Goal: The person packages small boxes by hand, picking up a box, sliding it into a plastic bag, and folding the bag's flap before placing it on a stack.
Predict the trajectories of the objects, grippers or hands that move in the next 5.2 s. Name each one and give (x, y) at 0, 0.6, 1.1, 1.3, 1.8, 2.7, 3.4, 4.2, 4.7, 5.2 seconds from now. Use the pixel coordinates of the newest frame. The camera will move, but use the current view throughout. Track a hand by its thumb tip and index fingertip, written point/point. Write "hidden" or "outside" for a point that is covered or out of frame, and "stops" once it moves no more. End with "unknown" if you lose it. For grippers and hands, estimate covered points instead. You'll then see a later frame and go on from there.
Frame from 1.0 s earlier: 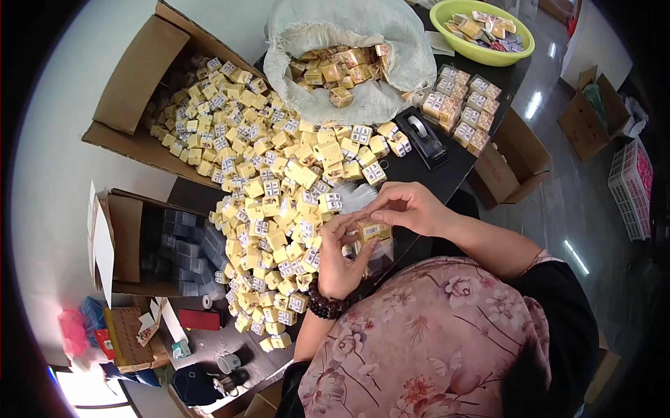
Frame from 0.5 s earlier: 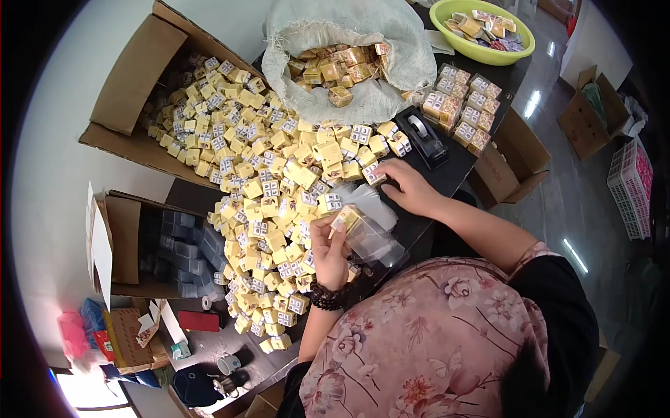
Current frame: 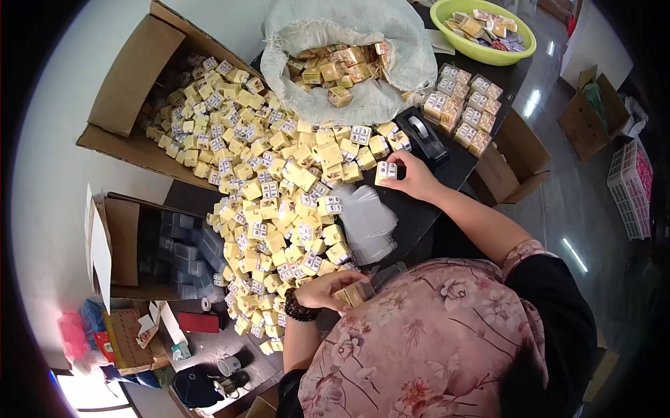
clear plastic package with gold box insert: (368, 286) (367, 220) (367, 230) (371, 232) (373, 234) (395, 251) (401, 245) (422, 181) (431, 197) (430, 180)
small yellow box with white patterned top: (386, 172) (384, 191) (369, 224) (376, 225) (376, 228) (390, 242) (399, 233) (422, 173) (429, 189) (429, 179)
left hand: (349, 310)/(366, 274) (379, 230)/(350, 199) (383, 245)/(359, 202) (387, 245)/(365, 204) (394, 244)/(366, 204) (371, 238)/(394, 217) (403, 238)/(403, 215) (418, 156)/(429, 152) (425, 173)/(436, 165) (431, 182)/(421, 147)
right hand: (385, 181)/(390, 163) (387, 189)/(378, 173) (391, 218)/(380, 211) (392, 214)/(385, 207) (401, 228)/(381, 219) (393, 237)/(398, 229) (402, 226)/(394, 222) (447, 156)/(446, 159) (448, 181)/(450, 152) (449, 183)/(448, 194)

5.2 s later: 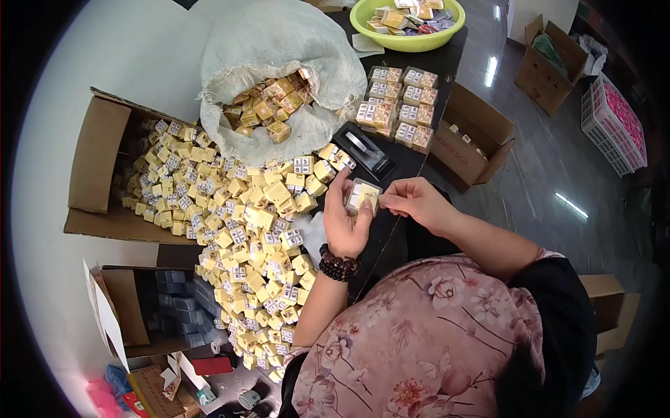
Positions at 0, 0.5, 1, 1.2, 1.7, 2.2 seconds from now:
clear plastic package with gold box insert: (362, 200) (375, 210) (373, 194) (374, 194) (359, 195) (350, 197)
small yellow box with white patterned top: (362, 198) (373, 203) (370, 186) (372, 187) (352, 189) (341, 192)
left hand: (364, 200)/(344, 170) (359, 197)/(370, 182) (355, 173)/(372, 163) (354, 173)/(372, 164) (333, 182)/(353, 170) (316, 191)/(340, 172)
right hand: (380, 198)/(384, 208) (372, 202)/(392, 208) (377, 161)/(380, 161) (386, 166)/(388, 171) (392, 177)/(392, 180) (375, 205)/(380, 215)

